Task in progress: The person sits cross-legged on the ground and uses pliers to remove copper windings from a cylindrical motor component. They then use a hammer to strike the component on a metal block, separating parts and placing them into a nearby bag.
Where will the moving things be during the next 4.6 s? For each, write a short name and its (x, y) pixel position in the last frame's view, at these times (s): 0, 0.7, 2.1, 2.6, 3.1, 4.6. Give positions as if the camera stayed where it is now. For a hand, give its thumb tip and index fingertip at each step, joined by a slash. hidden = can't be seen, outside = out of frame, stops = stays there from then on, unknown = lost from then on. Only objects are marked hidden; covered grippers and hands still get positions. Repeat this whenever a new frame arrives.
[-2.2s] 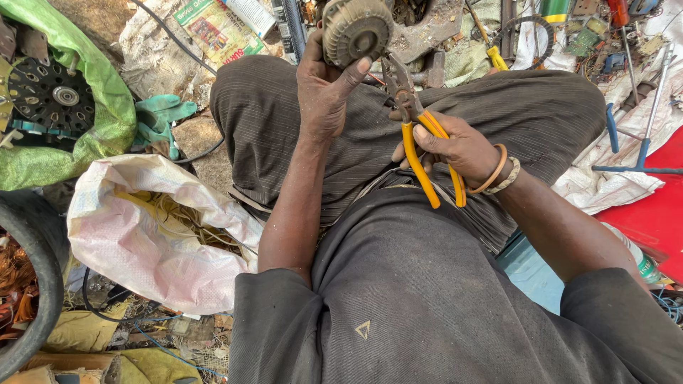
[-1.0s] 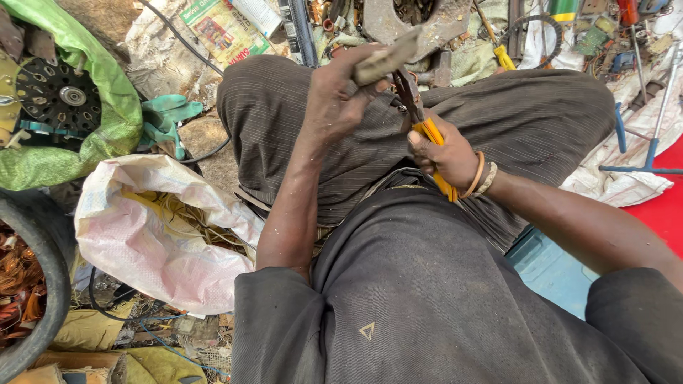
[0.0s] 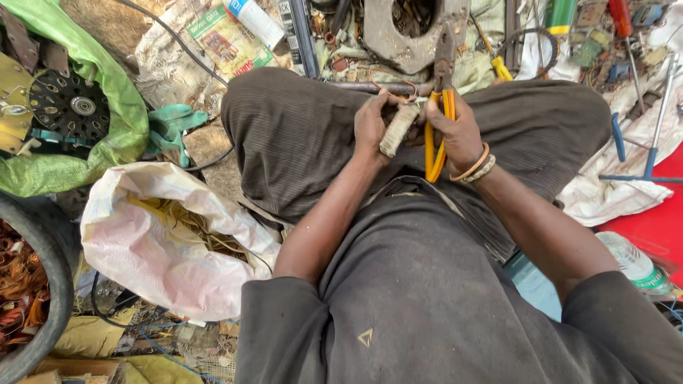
yellow-handled pliers: (442, 100) (434, 136) (433, 129) (439, 44) (434, 12) (434, 12)
round ribbed motor housing: (398, 128) (383, 86) (381, 76) (350, 76) (405, 68) (426, 89)
red and orange wire leads: (379, 87) (404, 111) (399, 110) (397, 93) stops
left hand: (384, 86)/(405, 93) (401, 102)/(379, 54) (383, 92)/(386, 67) (370, 82)/(341, 51) (391, 78)/(383, 53) (400, 75)/(400, 60)
right hand: (430, 101)/(425, 97) (437, 148)/(421, 159) (433, 139)/(411, 123) (426, 52)/(441, 25) (405, 91)/(408, 50) (412, 114)/(428, 77)

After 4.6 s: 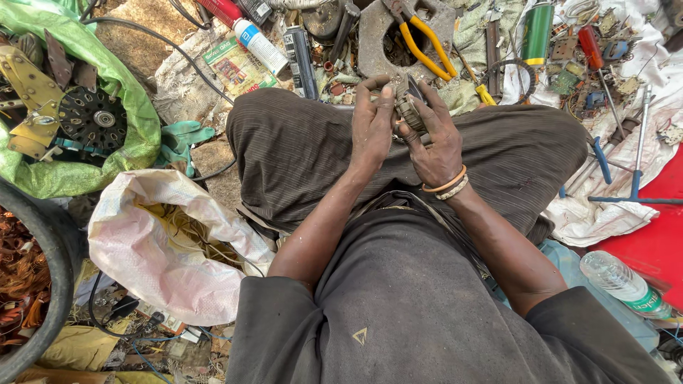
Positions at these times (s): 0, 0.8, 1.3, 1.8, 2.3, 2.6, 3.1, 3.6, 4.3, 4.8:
round ribbed motor housing: (410, 107) (413, 114) (410, 116) (407, 117) (409, 114) (409, 116) (428, 101) (466, 106) (436, 101) (409, 103)
left hand: (386, 94)/(387, 82) (391, 101)/(396, 91) (389, 103)/(388, 85) (384, 99)/(393, 92) (382, 97)/(388, 87) (386, 95)/(392, 84) (365, 93)/(366, 83) (364, 88)/(349, 61) (102, 94)/(31, 110) (409, 137)/(397, 63)
right hand: (397, 127)/(410, 96) (398, 132)/(412, 102) (397, 133)/(409, 103) (394, 132)/(406, 102) (397, 127)/(407, 97) (394, 128)/(406, 99) (419, 114)/(433, 87) (457, 117)/(472, 94) (437, 104)/(437, 85) (430, 99)/(413, 85)

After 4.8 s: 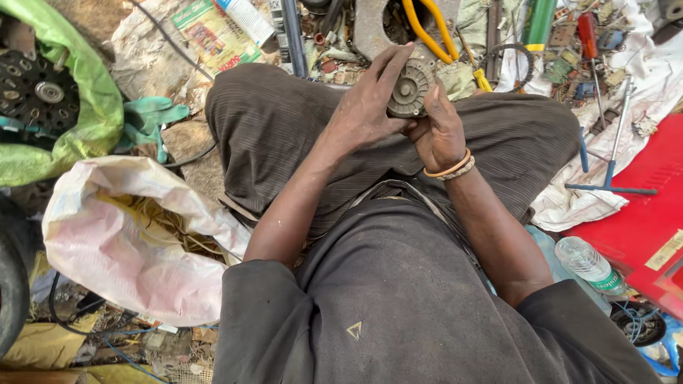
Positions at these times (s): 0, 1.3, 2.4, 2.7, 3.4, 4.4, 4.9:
round ribbed motor housing: (410, 87) (377, 21) (377, 21) (377, 21) (382, 15) (380, 23) (371, 20)
metal-handled hammer: hidden (374, 94) (428, 102) (430, 112) (514, 38) (466, 19) (398, 53)
red and orange wire leads: hidden (380, 98) hidden hidden hidden outside outside
left hand: (412, 127)/(405, 45) (345, 73)/(344, 71) (347, 216)/(344, 199) (313, 237)/(307, 234) (392, 38)/outside (388, 45)/outside (384, 52)/outside
right hand: (438, 87)/(417, 70) (390, 107)/(394, 94) (424, 90)/(423, 92) (424, 92)/(424, 97) (469, 50)/(504, 16) (437, 56)/(450, 60) (387, 89)/(401, 90)

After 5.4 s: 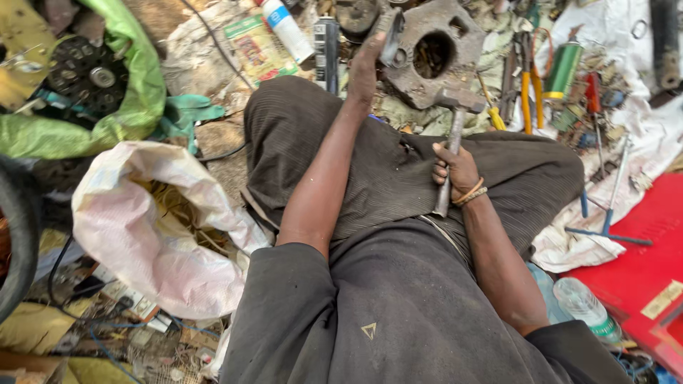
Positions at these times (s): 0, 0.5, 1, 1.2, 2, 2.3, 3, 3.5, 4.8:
round ribbed motor housing: (393, 41) (453, 101) (468, 126) (474, 117) hidden hidden hidden hidden hidden
metal-handled hammer: (454, 141) (439, 168) (439, 168) (439, 168) (439, 168) (439, 168) (439, 168) (439, 168) (449, 139)
small metal rotor with bearing: (399, 58) (399, 58) (401, 53) (402, 51) (360, 60) (357, 58) (412, 61) (403, 43) hidden
left hand: (376, 30)/(384, 16) (440, 91)/(436, 65) (397, 63)/(411, 46) (408, 52)/(403, 36) (354, 29)/(380, 46) (350, 28)/(371, 34) (390, 57)/(416, 53) (415, 55)/(399, 18) (390, 34)/(380, 3)
right hand: (436, 147)/(439, 148) (491, 102)/(456, 89) (477, 128)/(479, 115) (483, 118)/(486, 100) outside (364, 36)/(364, 19) (441, 88)/(437, 77) (455, 136)/(465, 129) (429, 143)/(465, 112)

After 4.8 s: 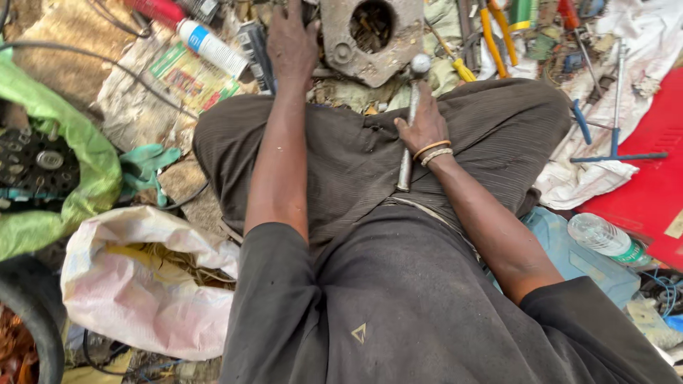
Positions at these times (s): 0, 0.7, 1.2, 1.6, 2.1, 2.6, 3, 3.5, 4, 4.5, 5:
metal-handled hammer: (413, 112) (417, 106) (417, 106) (417, 105) (413, 105) (378, 78) (370, 77) (372, 79) (374, 72) (379, 71) (376, 80)
small metal rotor with bearing: hidden (342, 51) (344, 40) (346, 37) (344, 50) stops
left hand: (319, 18)/outside (349, 71)/(337, 31) (343, 30)/(354, 52) (358, 47)/(345, 22) (350, 65)/(337, 26) (348, 63)/(340, 29) (351, 61)/(337, 26) (349, 55)/(335, 20) (350, 61)/(338, 20) (350, 65)/(337, 26) (345, 65)/(335, 27)
right hand: (398, 119)/(426, 76) (407, 115)/(430, 82) (396, 115)/(407, 100) (397, 113)/(407, 100) (404, 117)/(404, 115) (373, 84)/(376, 102) (360, 79)/(370, 98) (369, 86)/(376, 105) (372, 77)/(381, 97) (379, 78)/(387, 100) (378, 88)/(386, 108)

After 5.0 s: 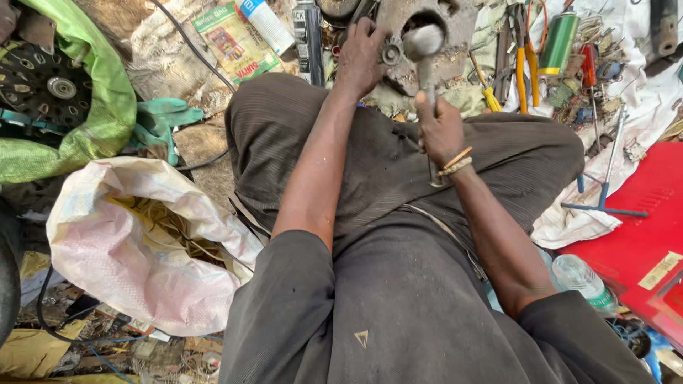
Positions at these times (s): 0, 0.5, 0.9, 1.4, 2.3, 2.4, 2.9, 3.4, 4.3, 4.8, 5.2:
metal-handled hammer: (427, 85) (427, 100) (433, 110) (454, 98) (459, 81) (465, 90) (413, 80) (434, 123) (405, 75) (443, 104) (438, 100)
small metal rotor with bearing: (391, 53) (389, 55) (398, 37) (387, 49) (391, 47) (387, 52) (383, 51) (385, 40) stops
left hand: (388, 67)/(391, 28) (387, 67)/(390, 28) (401, 45)/(398, 7) (390, 65)/(389, 22) (394, 61)/(393, 22) (389, 64)/(389, 24) (387, 65)/(384, 28) (392, 42)/(387, 5) (376, 54)/(388, 10) (400, 34)/(389, 37) (385, 42)/(382, 23)
right hand: (423, 94)/(423, 116) (421, 108)/(421, 129) (428, 108)/(423, 132) (442, 111)/(429, 113) (455, 106)/(440, 122) (451, 112)/(438, 120) (407, 96)/(411, 114) (441, 110)/(420, 137) (404, 96)/(420, 104) (442, 113)/(434, 135) (437, 109)/(429, 131)

